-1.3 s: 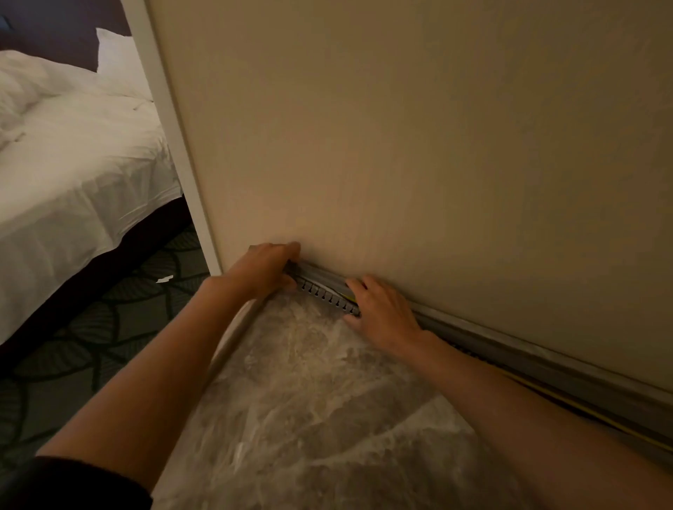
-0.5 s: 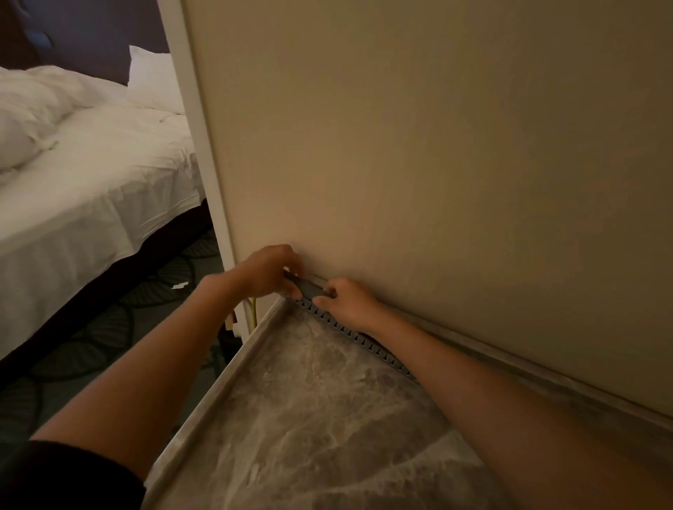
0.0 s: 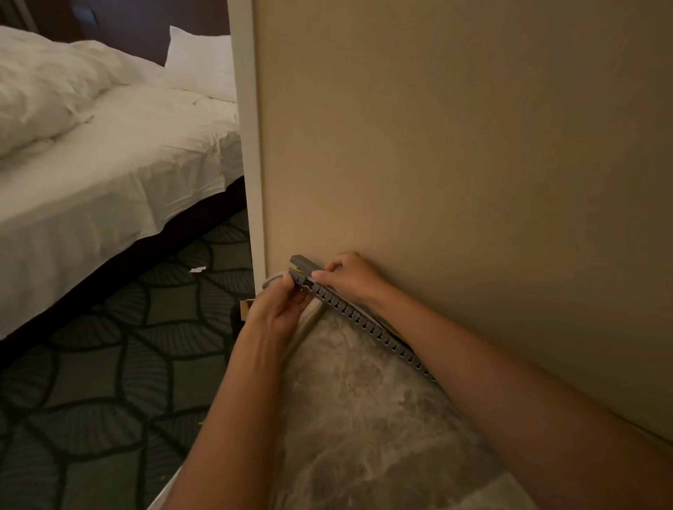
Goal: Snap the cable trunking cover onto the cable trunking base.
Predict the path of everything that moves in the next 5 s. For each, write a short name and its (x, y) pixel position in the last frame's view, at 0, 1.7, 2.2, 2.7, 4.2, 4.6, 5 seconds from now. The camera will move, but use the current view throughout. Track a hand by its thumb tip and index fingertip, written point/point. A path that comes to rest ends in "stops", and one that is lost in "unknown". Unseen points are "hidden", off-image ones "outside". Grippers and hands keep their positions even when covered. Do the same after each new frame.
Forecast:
grey cable trunking cover: (309, 266) (313, 272) (311, 270) (300, 262) (644, 472) (641, 469) (640, 451)
grey slotted cable trunking base: (394, 345) (400, 361) (320, 288) (317, 288) (643, 503) (647, 499) (634, 471)
left hand: (292, 276)/(305, 270) (301, 262)/(304, 268) unknown
right hand: (311, 272)/(322, 279) (315, 297)/(309, 269) (326, 286)/(320, 253) (329, 295)/(317, 257) (531, 458)/(522, 397) (555, 450)/(530, 406) outside

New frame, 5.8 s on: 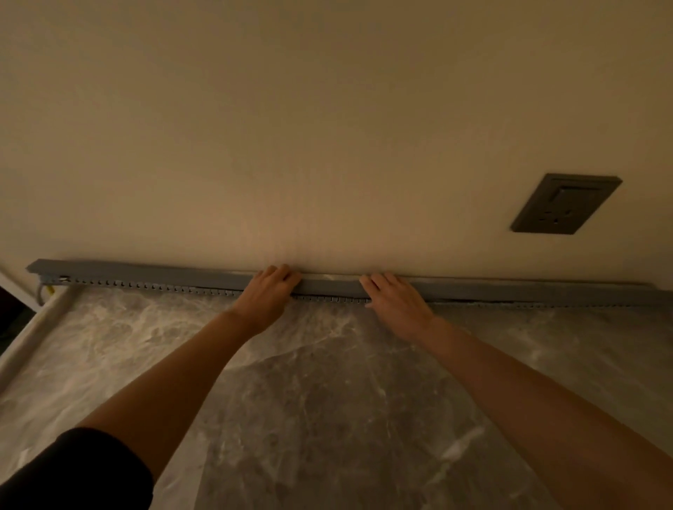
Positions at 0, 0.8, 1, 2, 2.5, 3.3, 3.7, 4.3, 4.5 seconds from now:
grey cable trunking cover: (334, 287) (322, 292) (322, 289) (325, 284) (325, 287) (303, 303) (338, 303) (363, 292) (366, 291)
grey slotted cable trunking base: (334, 299) (323, 304) (322, 301) (325, 296) (325, 308) (295, 323) (329, 325) (353, 308) (354, 306)
left hand: (286, 293)/(299, 268) (293, 309)/(287, 297) (280, 318)/(289, 292) (281, 313)/(282, 290) (302, 305)/(300, 265) (385, 334)/(379, 305) (432, 334)/(424, 307) (443, 310)/(433, 289) (444, 305)/(435, 287)
right hand: (376, 326)/(374, 292) (346, 321)/(343, 288) (351, 317)/(342, 285) (372, 307)/(354, 283) (363, 309)/(350, 269) (442, 345)/(444, 311) (517, 347)/(506, 317) (539, 316)/(522, 287) (540, 312)/(523, 285)

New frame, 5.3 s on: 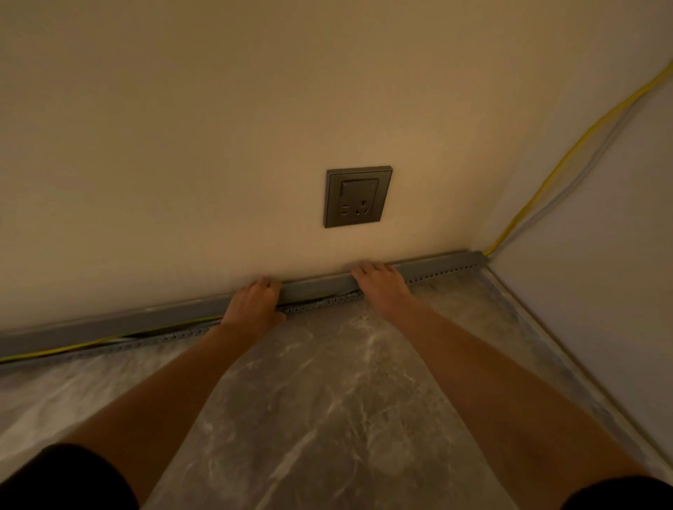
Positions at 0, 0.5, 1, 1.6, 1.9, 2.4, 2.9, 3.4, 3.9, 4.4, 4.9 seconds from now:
grey cable trunking cover: (189, 313) (158, 324) (106, 346) (150, 343) (136, 324) (28, 332) outside outside outside outside outside
grey slotted cable trunking base: (187, 333) (157, 348) (105, 373) (29, 385) (37, 357) (27, 349) outside outside outside outside outside
left hand: (285, 310)/(277, 283) (252, 330)/(247, 289) (187, 356)/(180, 307) outside (1, 358)/(0, 328) outside outside outside outside outside outside
right hand: (368, 286)/(353, 263) (352, 306)/(334, 276) (256, 341)/(240, 317) (41, 381)/(46, 352) (46, 339)/(45, 322) (42, 341)/(53, 320) outside outside outside outside outside

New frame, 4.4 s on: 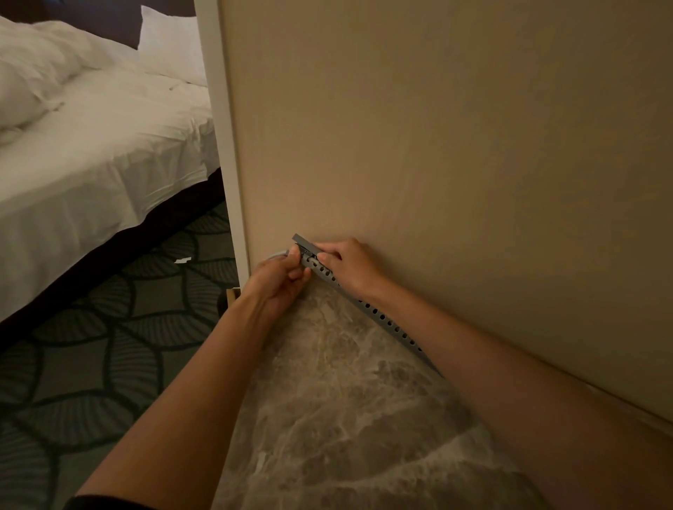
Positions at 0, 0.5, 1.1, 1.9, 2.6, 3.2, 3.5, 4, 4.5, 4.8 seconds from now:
grey cable trunking cover: (310, 247) (308, 248) (307, 255) (319, 250) (412, 304) (417, 318) (406, 336) (401, 339) (316, 264) (315, 257)
grey slotted cable trunking base: (394, 329) (392, 328) (308, 268) (401, 330) (408, 323) (413, 337) (401, 352) (398, 358) (403, 355) (400, 338)
left hand: (300, 248)/(309, 249) (297, 247)/(304, 249) (291, 248)/(296, 253) (296, 256)/(307, 252) (297, 245)/(306, 249) (298, 245)/(309, 250) (296, 247)/(309, 255) (291, 251)/(305, 253) (283, 249)/(302, 252) (285, 244)/(301, 247)
right hand: (317, 251)/(310, 243) (317, 257)/(312, 242) (312, 276)/(314, 243) (329, 259)/(321, 246) (333, 257)/(323, 243) (332, 263)/(320, 243) (331, 269)/(313, 251) (327, 272)/(313, 257) (323, 293)/(321, 274) (329, 286)/(319, 276)

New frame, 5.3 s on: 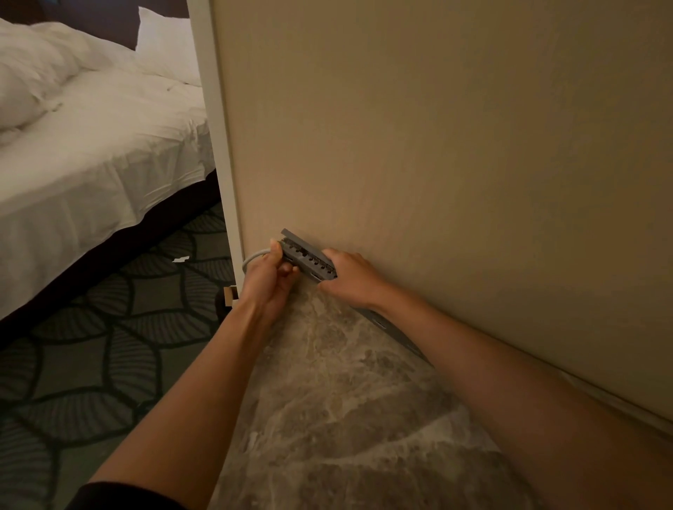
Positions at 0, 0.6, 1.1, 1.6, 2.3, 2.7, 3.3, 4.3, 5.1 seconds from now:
grey cable trunking cover: (311, 249) (327, 260) (319, 256) (442, 339) (389, 319) (378, 315) (440, 357) (564, 434) (596, 387)
grey slotted cable trunking base: (389, 329) (317, 266) (324, 273) (447, 358) (387, 335) (378, 328) (431, 376) (553, 449) (595, 404)
left hand: (276, 242)/(295, 244) (297, 247)/(307, 252) (295, 247)/(307, 254) (307, 245)/(299, 256) (299, 251)/(299, 273) (293, 256)/(292, 258) (324, 270)/(299, 271) (545, 399)/(507, 393) (570, 365)/(554, 357)
right hand: (316, 282)/(313, 260) (324, 270)/(320, 251) (334, 289)/(328, 246) (349, 327)/(337, 281) (314, 274)/(325, 284) (313, 276)/(325, 279) (351, 330)/(362, 310) (605, 477)/(588, 429) outside

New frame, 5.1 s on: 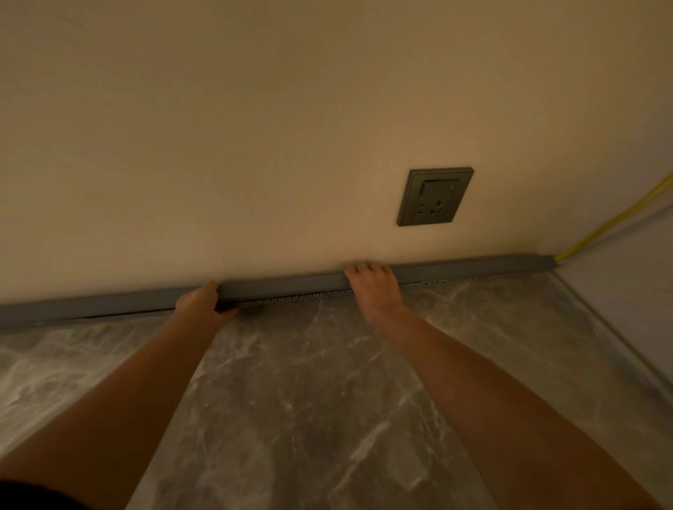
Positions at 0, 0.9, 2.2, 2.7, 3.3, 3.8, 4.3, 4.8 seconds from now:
grey cable trunking cover: (247, 290) (245, 300) (251, 305) (252, 305) (280, 306) (263, 304) (258, 296) (257, 284)
grey slotted cable trunking base: (252, 303) (249, 314) (262, 316) (260, 316) (282, 319) (289, 312) hidden hidden
left hand: (225, 286)/(221, 286) (224, 289)/(222, 301) (229, 308)/(238, 315) (227, 306)/(230, 325) (278, 325)/(275, 286) (260, 320)/(274, 288) (240, 338)/(258, 306) (248, 325)/(264, 287)
right hand: (363, 290)/(353, 266) (370, 308)/(359, 277) (335, 300)/(341, 287) (330, 304)/(337, 287) (340, 312)/(330, 282) (365, 336)/(351, 309) (403, 322)/(384, 292) (390, 286)/(376, 266)

